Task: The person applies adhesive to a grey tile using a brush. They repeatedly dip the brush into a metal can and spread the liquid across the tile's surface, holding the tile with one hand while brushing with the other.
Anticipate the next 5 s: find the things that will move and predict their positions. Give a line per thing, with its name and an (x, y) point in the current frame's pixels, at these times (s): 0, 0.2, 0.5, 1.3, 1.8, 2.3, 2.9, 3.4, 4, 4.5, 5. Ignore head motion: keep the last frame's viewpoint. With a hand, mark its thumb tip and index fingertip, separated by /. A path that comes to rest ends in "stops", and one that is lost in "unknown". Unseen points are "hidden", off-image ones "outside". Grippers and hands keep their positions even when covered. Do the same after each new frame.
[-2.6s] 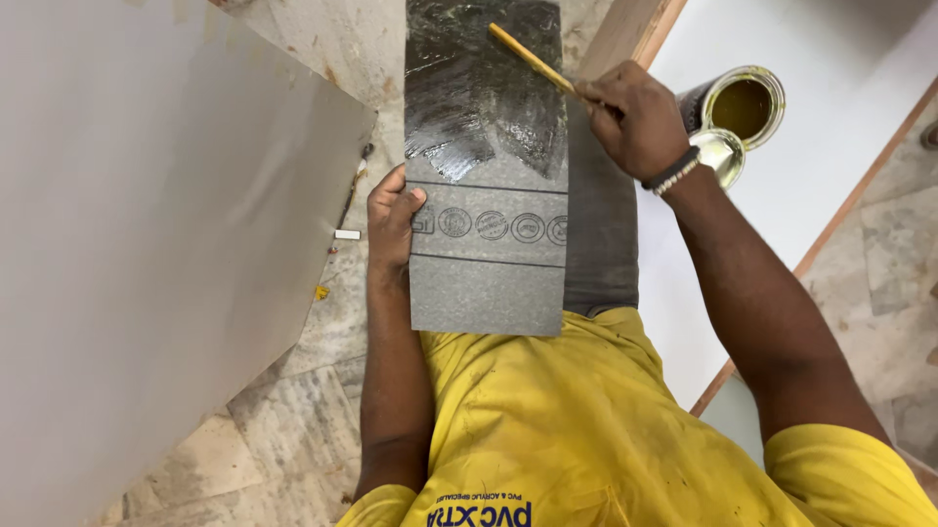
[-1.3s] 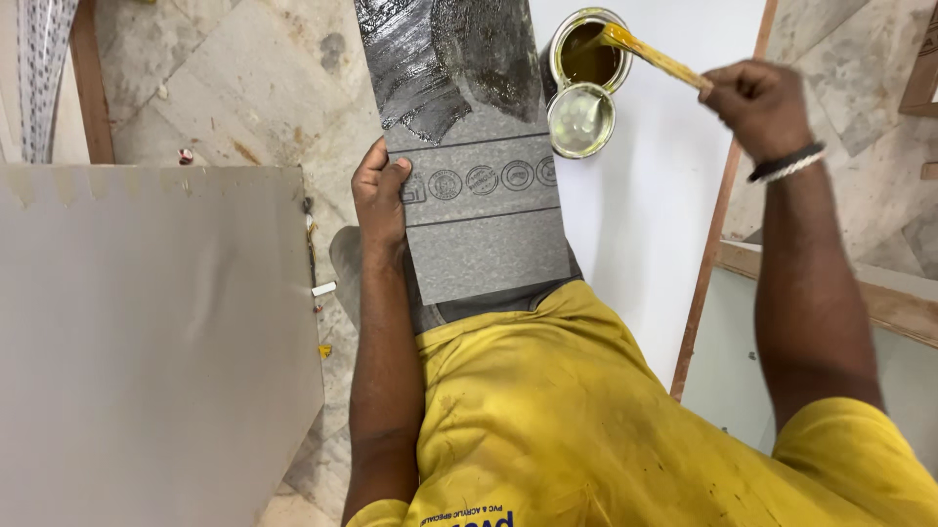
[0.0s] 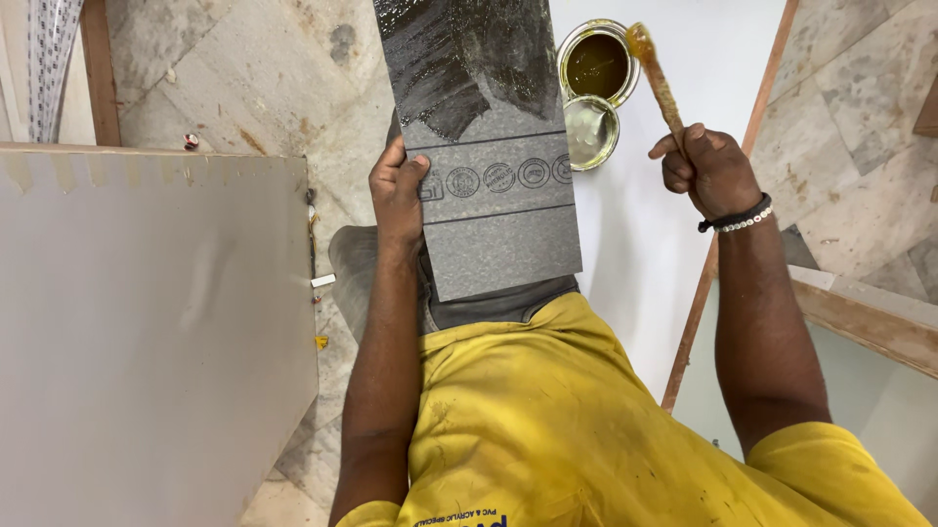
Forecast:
grey rectangular tile: (479, 129) (481, 131) (485, 135) (464, 143) (455, 148) (441, 143) (430, 150) (417, 159) (392, 166) (406, 170) (384, 164)
thin yellowish glue brush: (663, 95) (655, 88) (564, 112) (559, 48) (504, 62) (498, 147) (477, 102) (480, 116) (449, 69) (442, 74) (460, 173)
left hand: (422, 157)/(426, 127) (424, 157)/(427, 129) (425, 165)/(428, 134) (401, 181)/(403, 151) (399, 189)/(395, 156) (384, 184)/(379, 153) (374, 196)/(368, 163) (357, 202)/(352, 168) (332, 208)/(328, 174) (346, 210)/(343, 176) (332, 210)/(323, 176)
right hand: (690, 121)/(662, 154) (684, 116)/(654, 147) (614, 134)/(612, 143) (614, 92)/(604, 78) (567, 97)/(553, 81) (557, 162)/(537, 149) (548, 123)/(529, 107) (549, 141)/(531, 126) (537, 98)/(516, 83) (510, 82)/(486, 71) (526, 169)/(497, 162)

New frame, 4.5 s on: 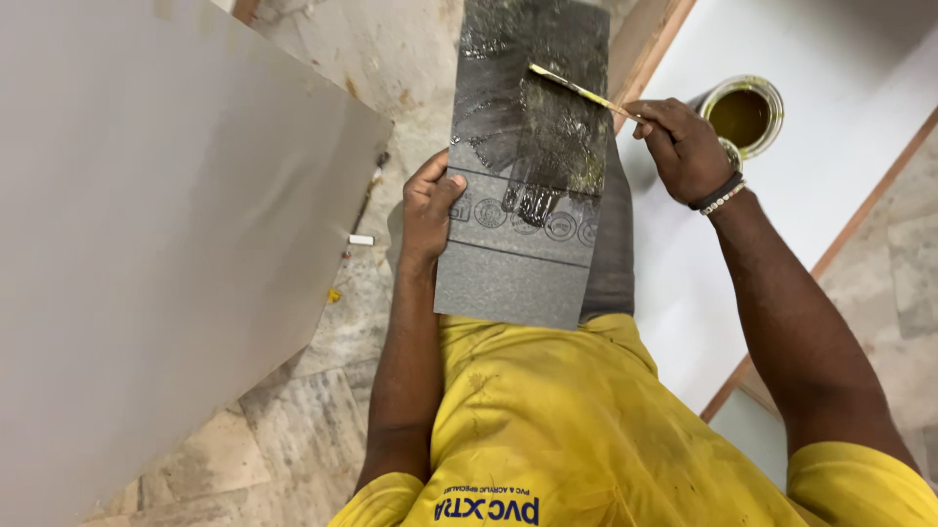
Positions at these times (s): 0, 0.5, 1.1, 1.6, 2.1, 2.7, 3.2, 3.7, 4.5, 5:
grey rectangular tile: (526, 164) (503, 153) (486, 146) (515, 146) (503, 143) (491, 134) (538, 121) (565, 102) (597, 96) (596, 96)
thin yellowish glue brush: (591, 97) (566, 188) (566, 184) (578, 116) (563, 202) (581, 243) (789, 149) (782, 155) (766, 180) (797, 168)
left hand: (459, 177)/(467, 148) (441, 174)/(445, 142) (422, 164)/(427, 137) (445, 157)/(459, 138) (433, 151)/(446, 132) (424, 152)/(433, 135) (487, 144)/(493, 127) (519, 134)/(522, 124) (553, 121)/(554, 117) (553, 120)/(555, 108)
right hand: (647, 126)/(630, 109) (627, 206)/(604, 190) (627, 211)/(610, 192) (641, 156)/(624, 137) (626, 219)/(606, 204) (647, 252)/(628, 237) (851, 177)/(840, 158) (804, 182)/(810, 170) (802, 210)/(756, 226) (800, 204)/(793, 197)

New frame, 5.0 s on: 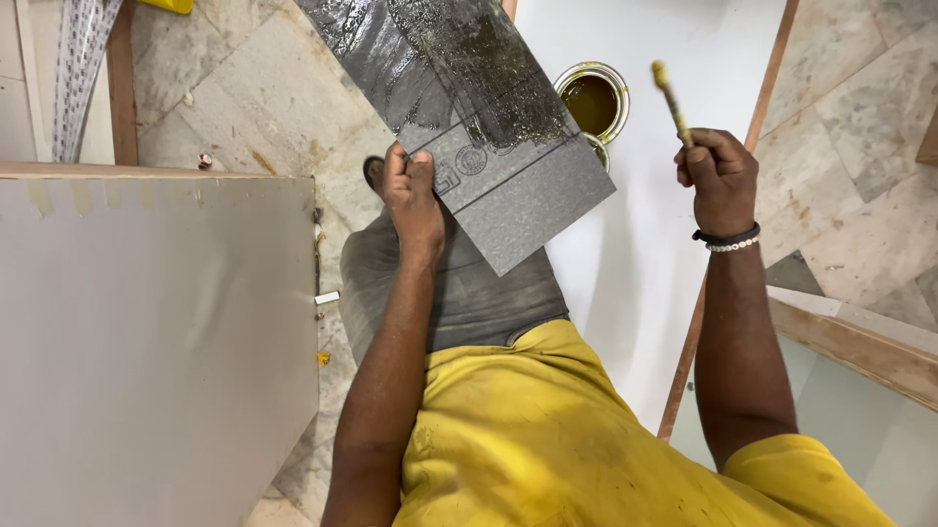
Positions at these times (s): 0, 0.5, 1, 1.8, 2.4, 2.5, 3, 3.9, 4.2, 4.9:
grey rectangular tile: (456, 113) (492, 134) (440, 157) (425, 163) (436, 161) (436, 161) (435, 160) (428, 150) stops
thin yellowish glue brush: (676, 113) (534, 132) (504, 142) (464, 176) (433, 177) (423, 186) (427, 183) (454, 154) (438, 161) (443, 163)
left hand: (423, 152)/(424, 136) (422, 162)/(435, 140) (418, 205)/(421, 183) (468, 232)/(437, 199) (468, 232)/(442, 198) (467, 232)/(443, 199) (466, 233)/(444, 198) (445, 238)/(428, 198) (444, 241)/(426, 196) (457, 251)/(431, 200)
right hand: (689, 148)/(683, 141) (591, 148)/(587, 129) (559, 164)/(554, 152) (515, 205)/(502, 187) (491, 203)/(475, 190) (484, 209)/(466, 196) (484, 210)/(469, 196) (506, 204)/(496, 189) (487, 194)/(474, 179) (499, 206)/(487, 191)

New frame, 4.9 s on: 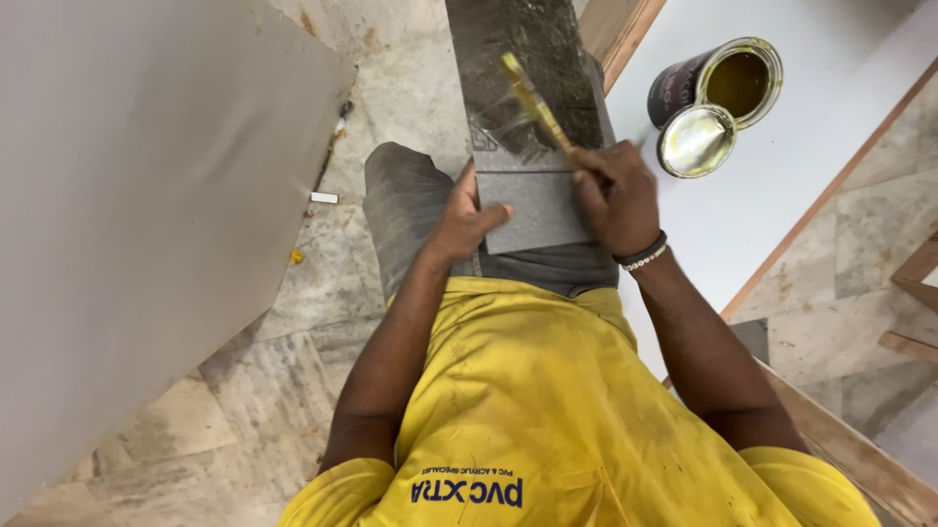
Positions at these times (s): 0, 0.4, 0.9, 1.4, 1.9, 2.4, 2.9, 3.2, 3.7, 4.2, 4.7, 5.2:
grey rectangular tile: (529, 95) (516, 83) (522, 78) (473, 61) (505, 56) (514, 47) (524, 46) (518, 42) (499, 28) (506, 3) outside (571, 6)
thin yellowish glue brush: (544, 111) (514, 136) (513, 108) (482, 106) (518, 84) (460, 113) (508, 93) (526, 85) (527, 116) (689, 104) (753, 147) (683, 123)
left hand: (509, 206)/(500, 148) (496, 197)/(488, 137) (496, 189)/(498, 142) (444, 173)/(442, 126) (485, 169)/(487, 138) (495, 163)/(497, 139) (497, 170)/(501, 139) (484, 163)/(487, 130) (471, 141)/(470, 101) (475, 129)/(471, 91) (509, 122)/(509, 88) (527, 117)/(525, 79)
right hand: (578, 175)/(573, 156) (565, 191)/(554, 169) (551, 169)/(542, 145) (528, 168)/(524, 142) (549, 150)/(545, 125) (519, 163)/(513, 138) (543, 152)/(538, 128) (558, 157)/(556, 133) (565, 188)/(558, 162) (663, 180)/(667, 165) (782, 191)/(787, 180) (719, 133)/(716, 132)

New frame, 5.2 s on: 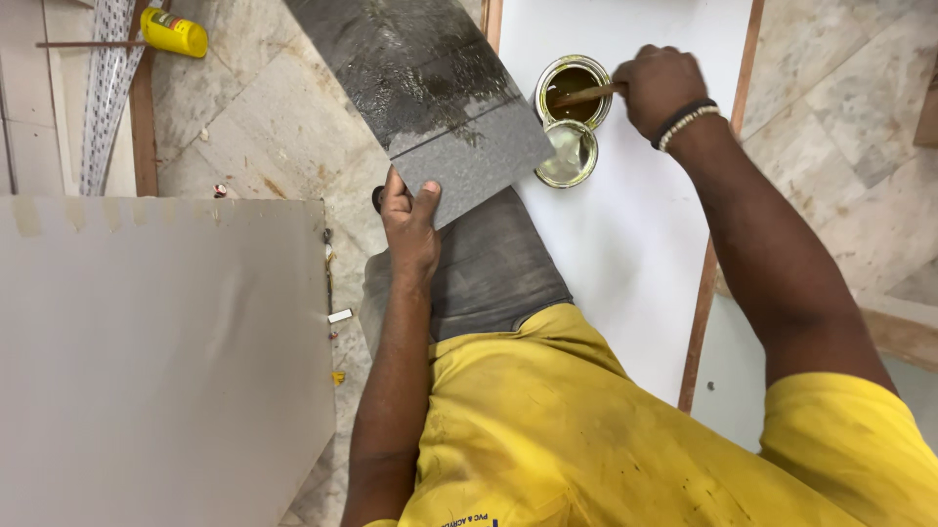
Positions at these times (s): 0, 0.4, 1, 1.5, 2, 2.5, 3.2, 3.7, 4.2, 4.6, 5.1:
grey rectangular tile: (418, 81) (407, 75) (417, 74) (423, 78) (425, 77) (432, 76) (431, 81) (437, 85) (439, 93) (421, 98) (463, 94)
thin yellowish glue brush: (591, 94) (630, 103) (626, 111) (612, 107) (619, 105) (583, 97) (541, 146) (554, 97) (526, 156) (548, 165) (548, 70)
left hand: (433, 184)/(419, 151) (434, 180)/(416, 147) (438, 174)/(416, 140) (439, 173)/(420, 139) (437, 174)/(424, 143) (431, 177)/(422, 144) (405, 189)/(401, 150) (403, 189)/(399, 151) (392, 196)/(394, 161) (377, 196)/(380, 163) (415, 194)/(417, 160)
right hand: (627, 86)/(625, 85) (673, 123)/(666, 118) (657, 135)/(631, 157) (644, 143)/(618, 159) (652, 130)/(635, 156) (618, 132)/(599, 132) (591, 160)/(581, 166) (610, 127)/(595, 117) (585, 158)/(567, 144) (600, 182)/(589, 163) (610, 91)/(597, 84)

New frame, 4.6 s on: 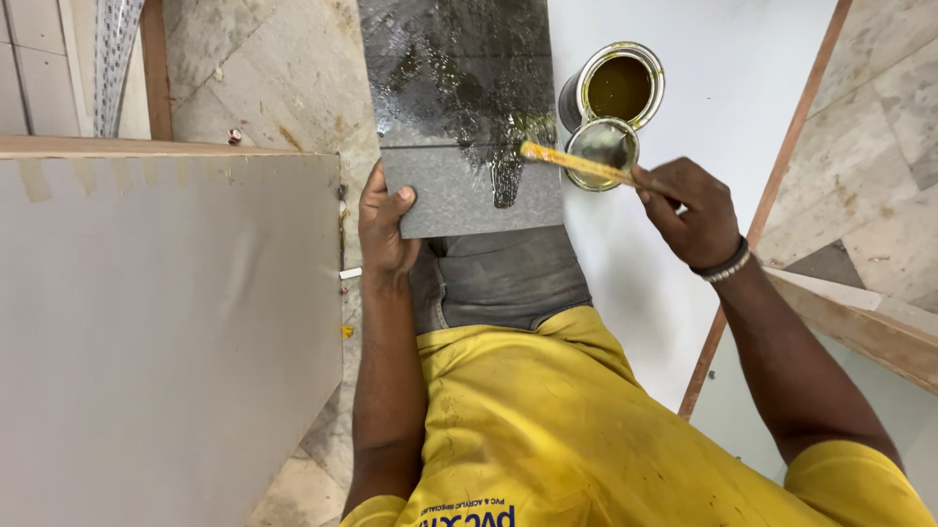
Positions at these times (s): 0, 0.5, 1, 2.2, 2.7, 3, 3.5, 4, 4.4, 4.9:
grey rectangular tile: (462, 88) (507, 86) (522, 71) (439, 69) (454, 77) (440, 79) (426, 73) (369, 75) (369, 71) (359, 77)
thin yellowish glue brush: (589, 167) (601, 65) (606, 132) (620, 155) (552, 72) (551, 121) (544, 188) (479, 133) (519, 114) (508, 119)
left hand: (409, 191)/(412, 153) (449, 190)/(452, 153) (466, 169)/(467, 128) (410, 170)/(394, 125) (410, 176)/(402, 132) (404, 176)/(396, 134) (402, 168)/(388, 129) (401, 170)/(361, 138) (412, 168)/(361, 143) (434, 180)/(385, 154)
right hand: (643, 190)/(634, 169) (667, 94)/(654, 85) (677, 143)/(654, 137) (671, 163)/(662, 155) (632, 76)/(618, 74) (620, 119)/(599, 119) (608, 191)/(590, 188) (527, 191)/(523, 161) (555, 185)/(545, 153) (537, 183)/(534, 164)

